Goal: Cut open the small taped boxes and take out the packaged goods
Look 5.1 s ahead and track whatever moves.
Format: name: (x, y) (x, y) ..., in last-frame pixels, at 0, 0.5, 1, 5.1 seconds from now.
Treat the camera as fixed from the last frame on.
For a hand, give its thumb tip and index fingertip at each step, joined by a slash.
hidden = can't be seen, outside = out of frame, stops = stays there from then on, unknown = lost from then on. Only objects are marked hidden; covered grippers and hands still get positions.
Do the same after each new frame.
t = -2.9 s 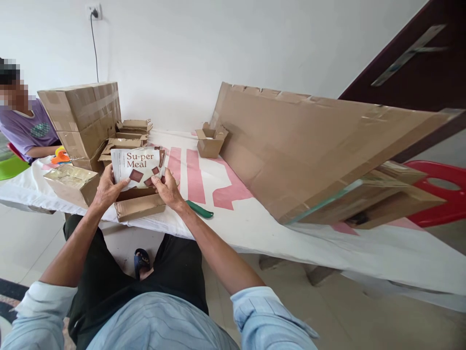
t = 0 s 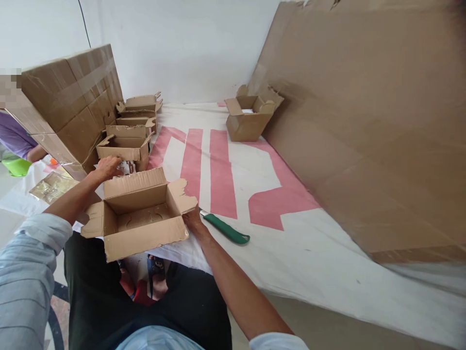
white Super Meal packets: (125, 168) (124, 166) (125, 162) (113, 165)
small open cardboard box: (141, 214) (140, 218) (140, 219) (148, 206)
left hand: (120, 174)/(121, 169) (117, 169)/(120, 165) (118, 166)/(121, 159) (123, 228)/(130, 232)

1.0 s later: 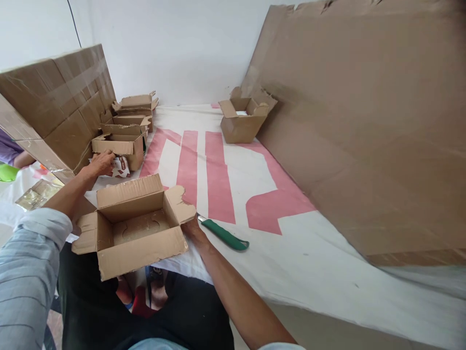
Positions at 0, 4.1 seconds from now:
white Super Meal packets: (119, 166) (106, 172)
small open cardboard box: (135, 227) (144, 213)
left hand: (112, 171)/(115, 164) (118, 239)/(126, 243)
right hand: (167, 207)/(172, 212) (175, 214)/(172, 213)

